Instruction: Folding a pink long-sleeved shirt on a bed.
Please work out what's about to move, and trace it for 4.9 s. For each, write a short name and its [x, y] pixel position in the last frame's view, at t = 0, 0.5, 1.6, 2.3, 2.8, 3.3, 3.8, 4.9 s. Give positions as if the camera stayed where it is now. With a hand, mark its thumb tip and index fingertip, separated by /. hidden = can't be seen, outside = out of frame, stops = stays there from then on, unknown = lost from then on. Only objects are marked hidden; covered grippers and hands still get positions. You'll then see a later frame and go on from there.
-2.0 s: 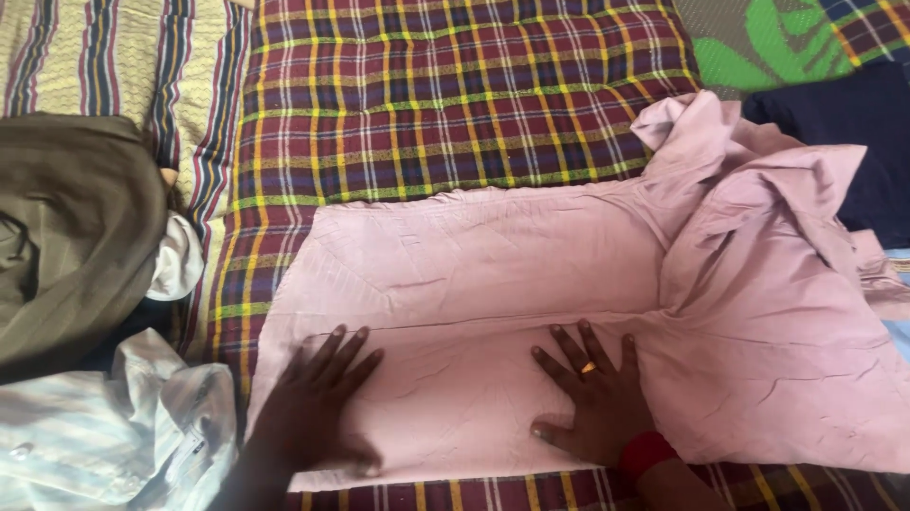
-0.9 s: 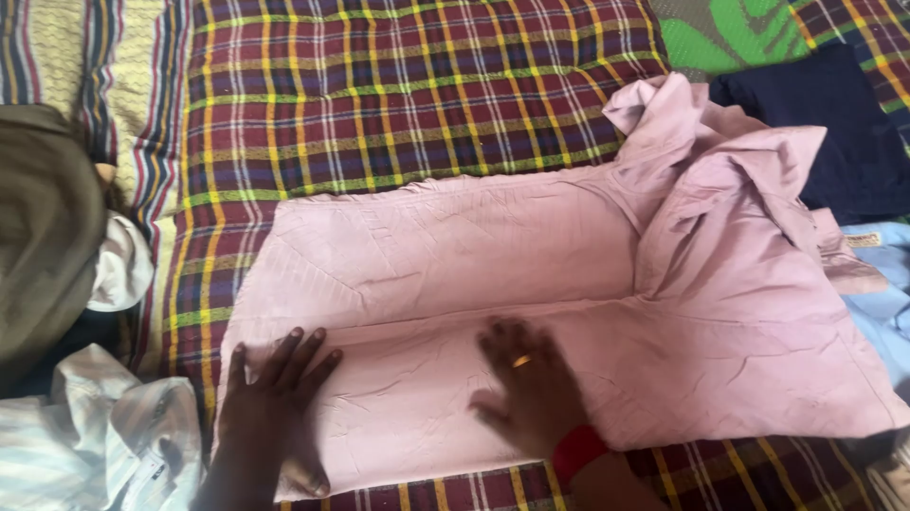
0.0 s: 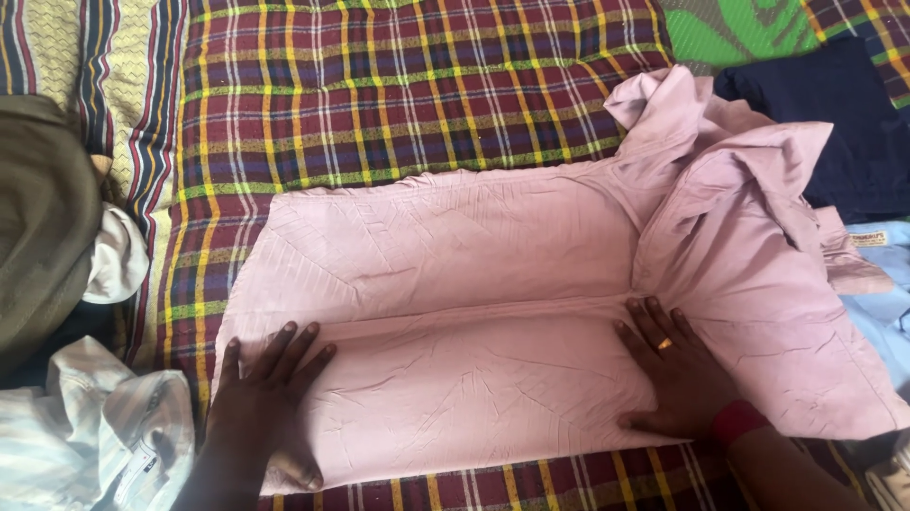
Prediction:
left hand: [307, 494]/[333, 344] [323, 488]/[339, 344] [380, 353]/[327, 293] [577, 386]/[530, 319] [400, 351]/[350, 291] [583, 399]/[542, 321] [434, 368]/[389, 296] [486, 372]/[434, 314]

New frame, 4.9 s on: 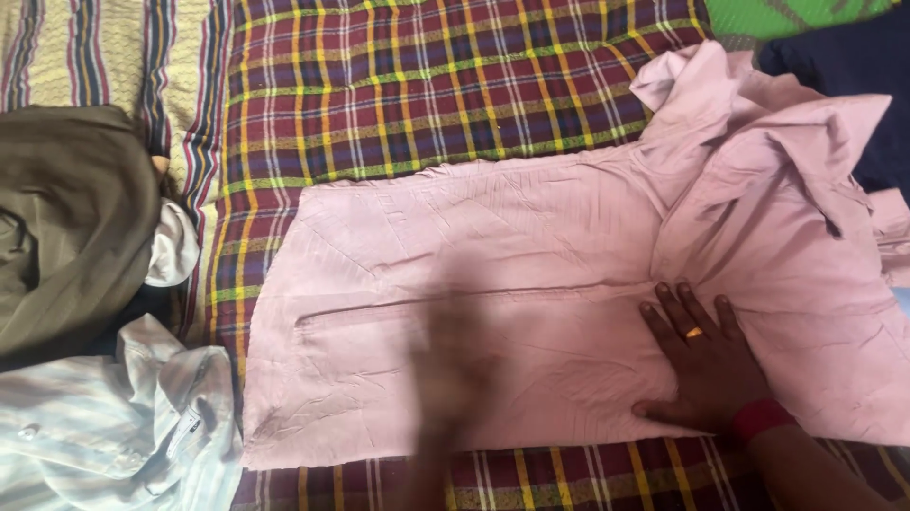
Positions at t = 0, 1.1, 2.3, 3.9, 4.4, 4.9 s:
pink long-sleeved shirt: [577, 284] [577, 284] [577, 284] [577, 284] [577, 305] [575, 355]
left hand: [496, 367]/[444, 309] [650, 399]/[615, 328] [403, 349]/[359, 302] [369, 324]/[361, 299] [362, 324]/[351, 298] [412, 335]/[377, 278]
right hand: [632, 407]/[644, 300] [632, 405]/[640, 301] [632, 405]/[641, 300] [712, 256]/[714, 253] unknown

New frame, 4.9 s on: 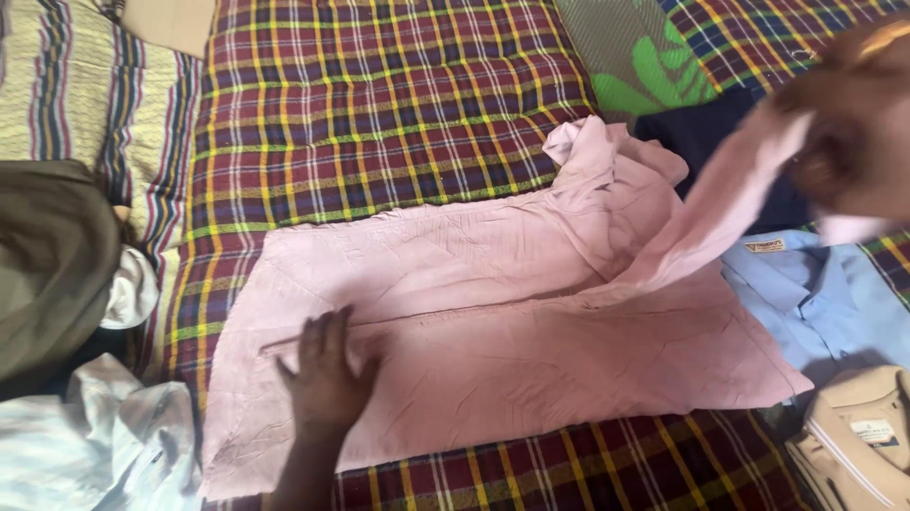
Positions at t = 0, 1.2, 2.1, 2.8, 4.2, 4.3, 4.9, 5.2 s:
left hand: [379, 356]/[345, 305] [345, 416]/[338, 397] [286, 359]/[284, 340] [338, 324]/[319, 302] [341, 340]/[323, 316] [400, 337]/[382, 299] [382, 364]/[357, 308] [383, 365]/[357, 309]
right hand: [808, 137]/[767, 100] [565, 331]/[555, 306] [585, 262]/[580, 252] [578, 346]/[577, 295] [648, 285]/[646, 272] [582, 307]/[575, 276] [560, 354]/[550, 281] [583, 335]/[575, 269]

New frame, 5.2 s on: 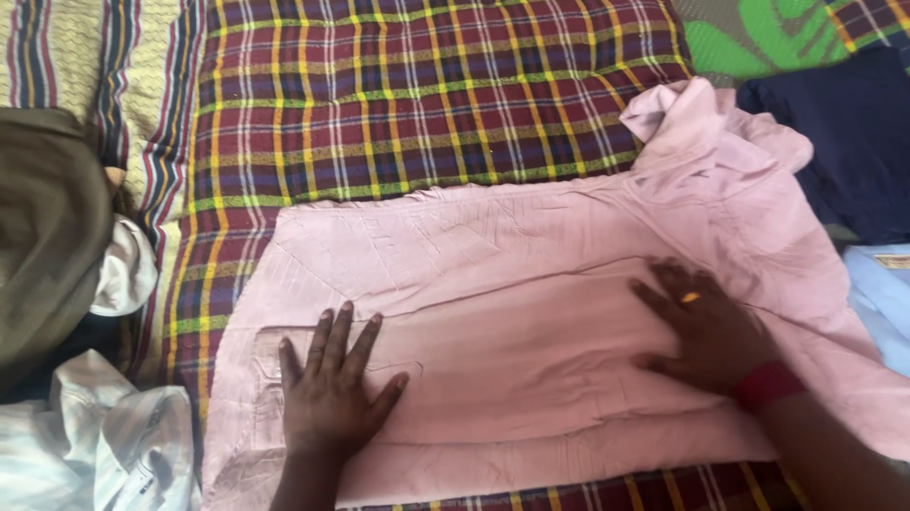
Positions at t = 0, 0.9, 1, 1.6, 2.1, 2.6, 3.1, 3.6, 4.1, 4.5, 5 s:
left hand: [405, 379]/[377, 313] [409, 385]/[372, 318] [410, 385]/[373, 318] [419, 378]/[376, 309] [534, 406]/[501, 327] [396, 392]/[359, 327] [394, 392]/[361, 320] stops
right hand: [643, 359]/[640, 280] [559, 369]/[561, 296] [594, 352]/[601, 283] [626, 341]/[643, 269] [625, 345]/[640, 274] [651, 350]/[655, 279] [679, 353]/[682, 272] [581, 395]/[569, 320] [701, 340]/[703, 269] [507, 407]/[509, 328] [682, 369]/[675, 295]

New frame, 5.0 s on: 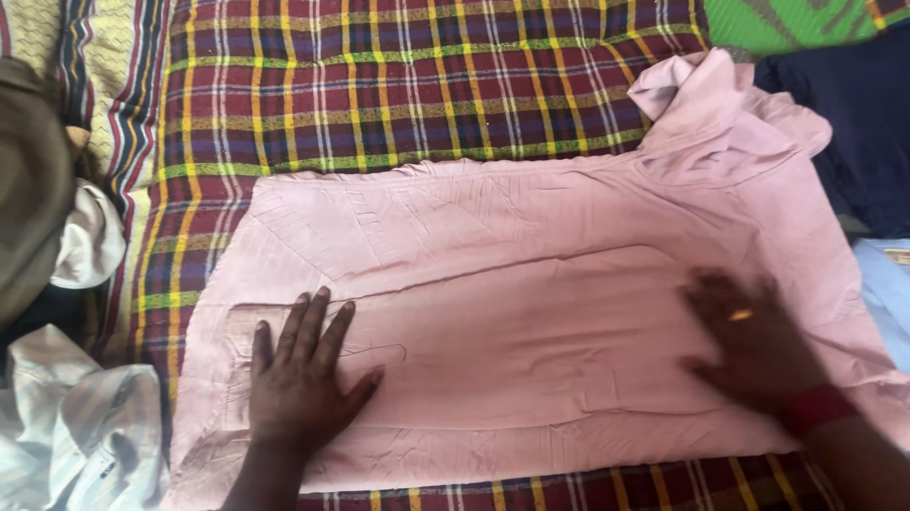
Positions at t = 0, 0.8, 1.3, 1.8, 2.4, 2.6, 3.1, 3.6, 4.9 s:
left hand: [380, 373]/[349, 298] [378, 372]/[347, 300] [380, 374]/[349, 301] [384, 370]/[347, 299] [384, 375]/[347, 306] [384, 374]/[349, 302] [434, 383]/[395, 305] [588, 375]/[547, 296] [370, 364]/[324, 295]
right hand: [683, 360]/[681, 283] [403, 419]/[407, 330] [660, 328]/[673, 260] [427, 419]/[439, 334] [644, 345]/[667, 265] [670, 363]/[675, 272] [673, 352]/[681, 274] [672, 354]/[680, 278] [563, 365]/[569, 293]

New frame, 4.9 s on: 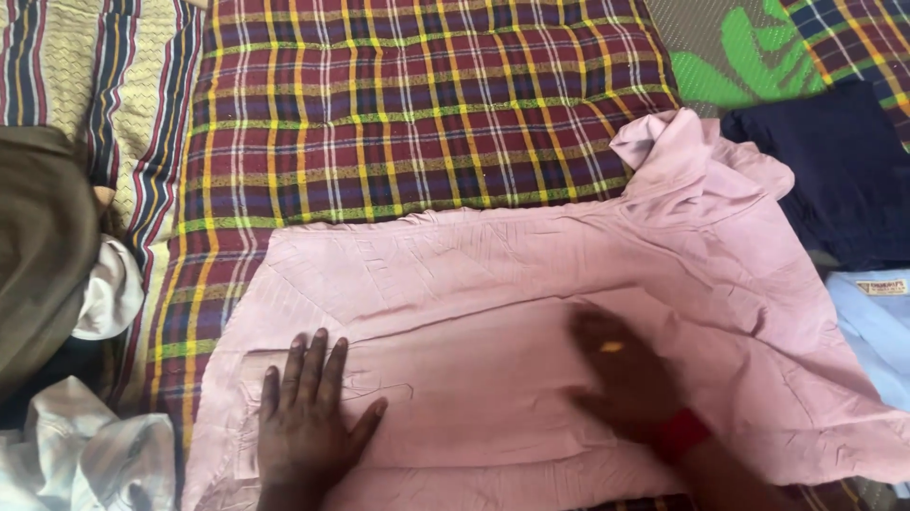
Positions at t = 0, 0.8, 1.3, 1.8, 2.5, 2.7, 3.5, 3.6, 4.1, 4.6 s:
left hand: [381, 398]/[337, 332] [424, 381]/[375, 319] [616, 424]/[569, 341] [388, 409]/[346, 345] [398, 423]/[347, 334] [396, 425]/[346, 338] [398, 427]/[350, 340] [399, 426]/[351, 341] [645, 413]/[603, 333] [548, 406]/[514, 336]
right hand: [567, 395]/[569, 324] [671, 401]/[663, 314] [674, 402]/[670, 316] [674, 403]/[673, 317] [424, 462]/[426, 371] [503, 426]/[501, 340] [660, 404]/[661, 305] [660, 403]/[664, 307] [659, 394]/[667, 302] [663, 406]/[670, 310]

